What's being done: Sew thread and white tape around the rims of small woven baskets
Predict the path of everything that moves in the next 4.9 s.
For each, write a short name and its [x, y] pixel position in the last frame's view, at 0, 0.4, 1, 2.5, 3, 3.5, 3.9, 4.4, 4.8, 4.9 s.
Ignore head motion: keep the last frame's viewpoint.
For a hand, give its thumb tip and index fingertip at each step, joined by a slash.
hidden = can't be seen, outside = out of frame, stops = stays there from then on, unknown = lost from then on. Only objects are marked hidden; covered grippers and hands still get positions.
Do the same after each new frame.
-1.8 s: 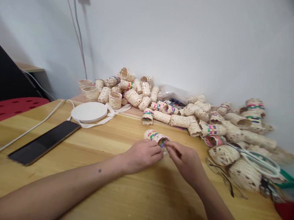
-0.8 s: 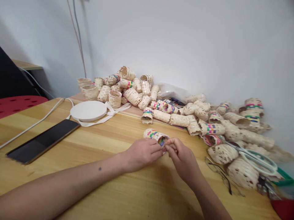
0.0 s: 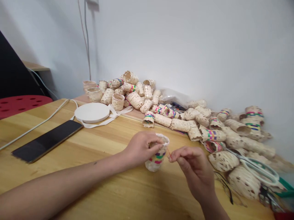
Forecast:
small woven basket with colored bands: [157, 154] [160, 153] [161, 155] [157, 150] [157, 150] [158, 151] [165, 148] [174, 144] [177, 146] [177, 146]
needle with thin orange thread: [169, 153] [170, 153] [175, 148] [178, 144] [180, 142] [181, 142] [175, 144] [183, 147] stops
left hand: [162, 144]/[164, 148] [162, 145]/[168, 142] [163, 149]/[171, 142] [161, 143]/[162, 142] [161, 144]/[161, 147] [161, 144]/[161, 147] [170, 149]/[176, 140] [184, 150]/[173, 152] [185, 153]/[175, 155] [185, 153]/[175, 155]
right hand: [179, 158]/[181, 156] [181, 155]/[180, 152] [186, 149]/[188, 144] [188, 143]/[189, 141] [191, 142]/[193, 141] [191, 140]/[193, 139] [188, 147]/[188, 145] [192, 141]/[194, 141] stops

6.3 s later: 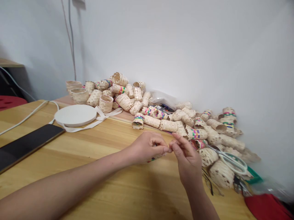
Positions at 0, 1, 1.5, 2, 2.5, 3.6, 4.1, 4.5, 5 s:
small woven basket with colored bands: [153, 159] [149, 159] [147, 158] [156, 163] [148, 147] [150, 148] [155, 136] [157, 135] [158, 136]
needle with thin orange thread: [169, 149] [168, 150] [171, 147] [172, 148] [160, 142] [159, 143] [160, 144] [160, 144] [162, 147]
left hand: [170, 149]/[166, 156] [169, 151]/[162, 159] [151, 150]/[163, 139] [156, 148]/[155, 148] [155, 138]/[158, 138] [155, 139]/[157, 142] [157, 141]/[157, 144] [157, 142]/[157, 144] [160, 147]/[158, 147]
right hand: [173, 144]/[171, 136] [169, 144]/[173, 145] [176, 142]/[177, 141] [182, 144]/[182, 142] [163, 145]/[159, 143] [163, 146]/[157, 144] [163, 147]/[158, 148] [162, 145]/[158, 146] [164, 143]/[165, 137]

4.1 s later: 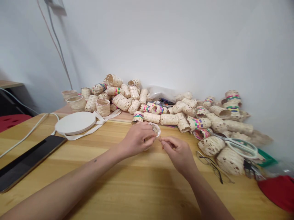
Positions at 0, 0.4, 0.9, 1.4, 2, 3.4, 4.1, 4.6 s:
small woven basket with colored bands: [153, 132] [155, 131] [157, 132] [157, 132] [154, 128] [160, 138] [159, 137] [156, 135]
left hand: [155, 136]/[156, 140] [156, 138]/[157, 140] [159, 143]/[158, 142] [159, 144]/[159, 142] [157, 137]/[157, 138] [163, 150]/[165, 149] [162, 150]/[161, 149] [160, 144]/[156, 145]
right hand: [163, 142]/[159, 143] [162, 140]/[158, 142] [164, 138]/[164, 131] [167, 134]/[167, 130] [161, 140]/[162, 145] [166, 140]/[164, 145] [163, 143]/[163, 146] [163, 139]/[162, 139]

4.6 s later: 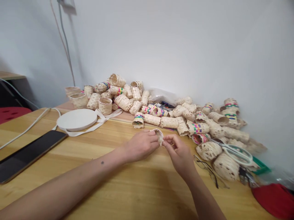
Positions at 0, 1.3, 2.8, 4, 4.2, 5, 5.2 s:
small woven basket with colored bands: [157, 136] [152, 142] [156, 132] [160, 138] [160, 138] [154, 137] [152, 140]
left hand: [161, 145]/[156, 147] [155, 137]/[155, 138] [159, 139]/[158, 142] [163, 150]/[163, 149] [163, 150]/[163, 150] [159, 138]/[157, 141] [157, 136]/[157, 138]

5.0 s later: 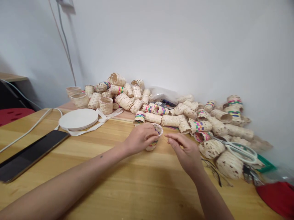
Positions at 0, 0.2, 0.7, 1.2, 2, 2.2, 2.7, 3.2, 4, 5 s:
small woven basket with colored bands: [155, 136] [153, 138] [154, 139] [154, 139] [157, 130] [157, 130] [157, 129] [156, 132] [161, 138] [155, 143]
left hand: [160, 136]/[158, 140] [158, 135]/[158, 137] [159, 135]/[158, 138] [158, 136]/[157, 138] [161, 139]/[159, 141] [160, 138]/[158, 140] [162, 141]/[159, 142] [162, 146]/[163, 146] [165, 150]/[166, 150] [160, 135]/[160, 138]

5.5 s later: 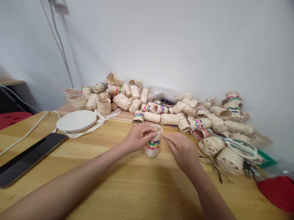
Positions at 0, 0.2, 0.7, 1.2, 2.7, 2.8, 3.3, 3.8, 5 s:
small woven basket with colored bands: [153, 142] [153, 142] [155, 130] [157, 127] [161, 137] [162, 136] [162, 137] [157, 138] [160, 132]
needle with thin orange thread: [162, 136] [162, 136] [162, 136] [162, 136] [165, 138] [164, 140] [167, 137] [168, 134] [168, 134]
left hand: [158, 134]/[158, 137] [158, 134]/[158, 137] [159, 136]/[158, 138] [159, 138]/[159, 138] [163, 149]/[167, 147] [162, 148]/[165, 147] [161, 146]/[165, 145] [159, 136]/[159, 137] [159, 138]/[160, 141]
right hand: [166, 139]/[161, 138] [166, 139]/[161, 138] [166, 141]/[161, 140] [165, 139]/[162, 137] [168, 138]/[166, 142] [166, 141]/[164, 141] [170, 137]/[166, 137] [172, 134]/[169, 132] [170, 135]/[167, 131]

